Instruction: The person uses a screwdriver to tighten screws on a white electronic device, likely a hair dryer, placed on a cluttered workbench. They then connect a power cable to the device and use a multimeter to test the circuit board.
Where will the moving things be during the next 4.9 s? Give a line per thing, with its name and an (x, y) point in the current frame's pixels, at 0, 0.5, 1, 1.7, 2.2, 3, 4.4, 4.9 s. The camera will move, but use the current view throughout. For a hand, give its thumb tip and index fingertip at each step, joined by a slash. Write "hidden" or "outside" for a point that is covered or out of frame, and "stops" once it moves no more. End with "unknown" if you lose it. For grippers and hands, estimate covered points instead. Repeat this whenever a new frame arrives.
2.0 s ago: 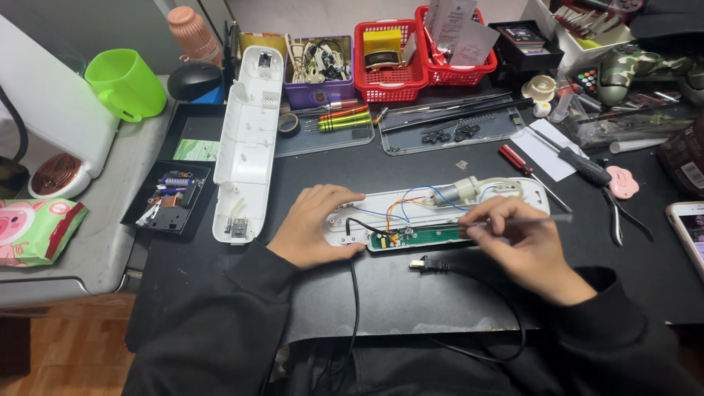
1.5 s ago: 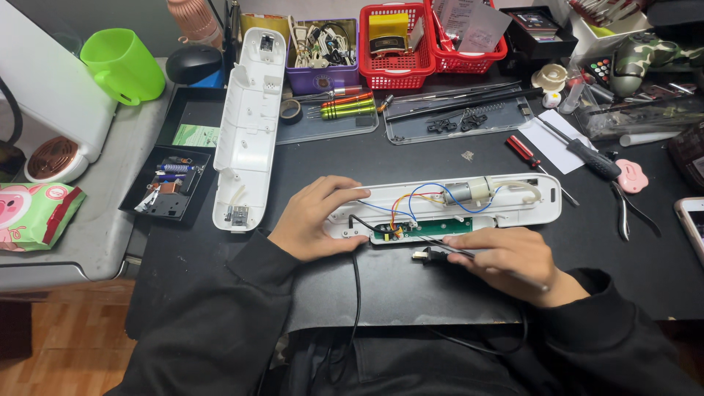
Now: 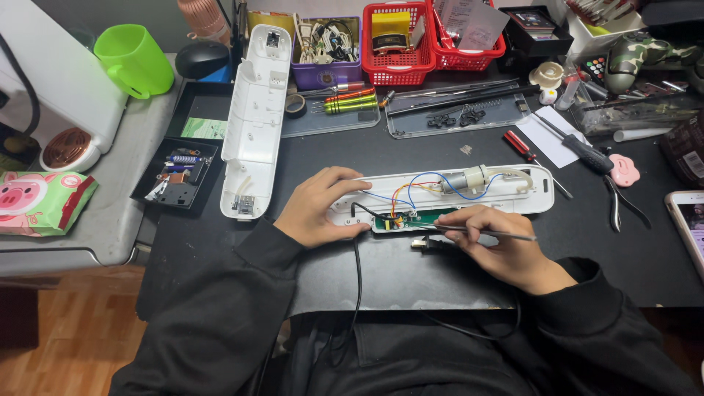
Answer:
metal tweezers: (475, 230) (471, 244) (465, 250) (463, 252) (466, 251) (465, 250) (464, 254) (466, 256)
right hand: (446, 232)/(472, 242) (444, 238)/(467, 254) (439, 242)/(462, 260) (437, 247)/(460, 266) (440, 243)/(462, 261) (439, 241)/(460, 258) stops

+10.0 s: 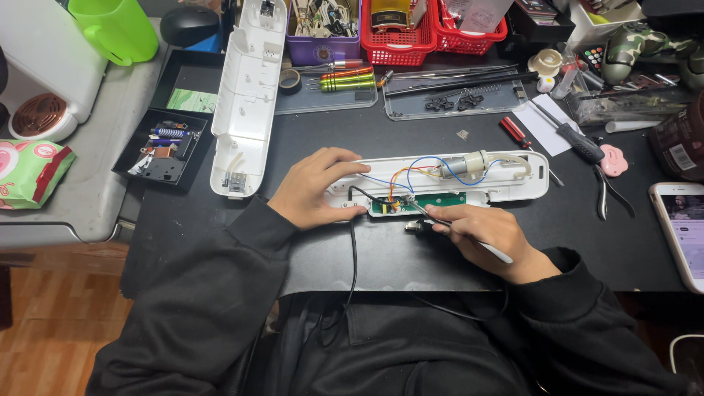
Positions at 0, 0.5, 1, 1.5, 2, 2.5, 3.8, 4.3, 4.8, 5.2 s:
metal tweezers: (461, 231) (462, 232) (470, 220) (469, 230) (484, 225) hidden hidden hidden outside (570, 203)
right hand: (435, 225)/(454, 242) (436, 224)/(455, 242) (440, 213)/(463, 231) (439, 222)/(464, 240) (456, 222)/(478, 231) (702, 191)/outside unknown

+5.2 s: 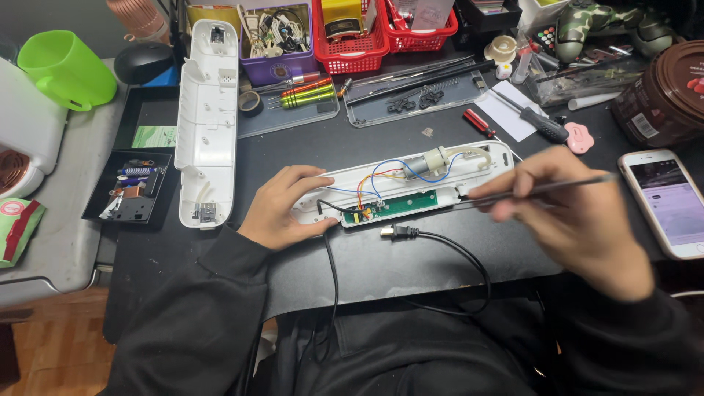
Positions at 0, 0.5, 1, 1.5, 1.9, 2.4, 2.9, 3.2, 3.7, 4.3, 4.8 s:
metal tweezers: (528, 191) (465, 191) (466, 194) (468, 190) (470, 192) (468, 195) (432, 211) (434, 210) (434, 212) (433, 212) (442, 213)
right hand: (507, 202)/(521, 195) (452, 197)/(455, 194) (455, 199)/(450, 207) (453, 197)/(453, 203) (458, 198)/(455, 202) (462, 199)/(459, 207) (424, 212)/(428, 227) (415, 210)/(424, 226) (414, 212)/(428, 226) (415, 211)/(429, 225) (414, 215)/(436, 232)

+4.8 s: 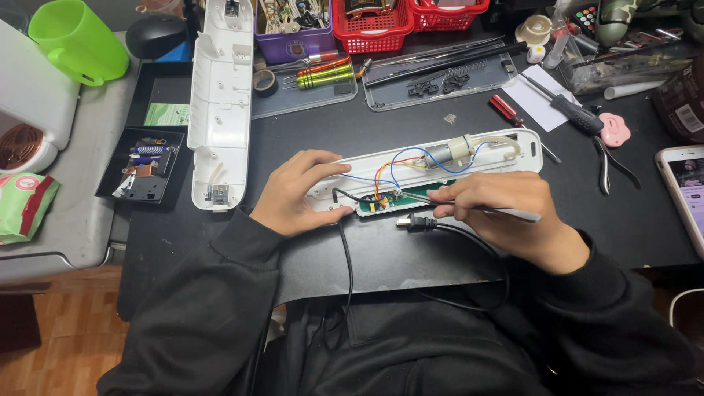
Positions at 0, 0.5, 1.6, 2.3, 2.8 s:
metal tweezers: (468, 206) (470, 207) (463, 224) (441, 208) (442, 207)
right hand: (437, 206)/(460, 225) (436, 207)/(462, 226) (433, 219)/(444, 235) (422, 204)/(431, 219) (422, 204)/(433, 218)

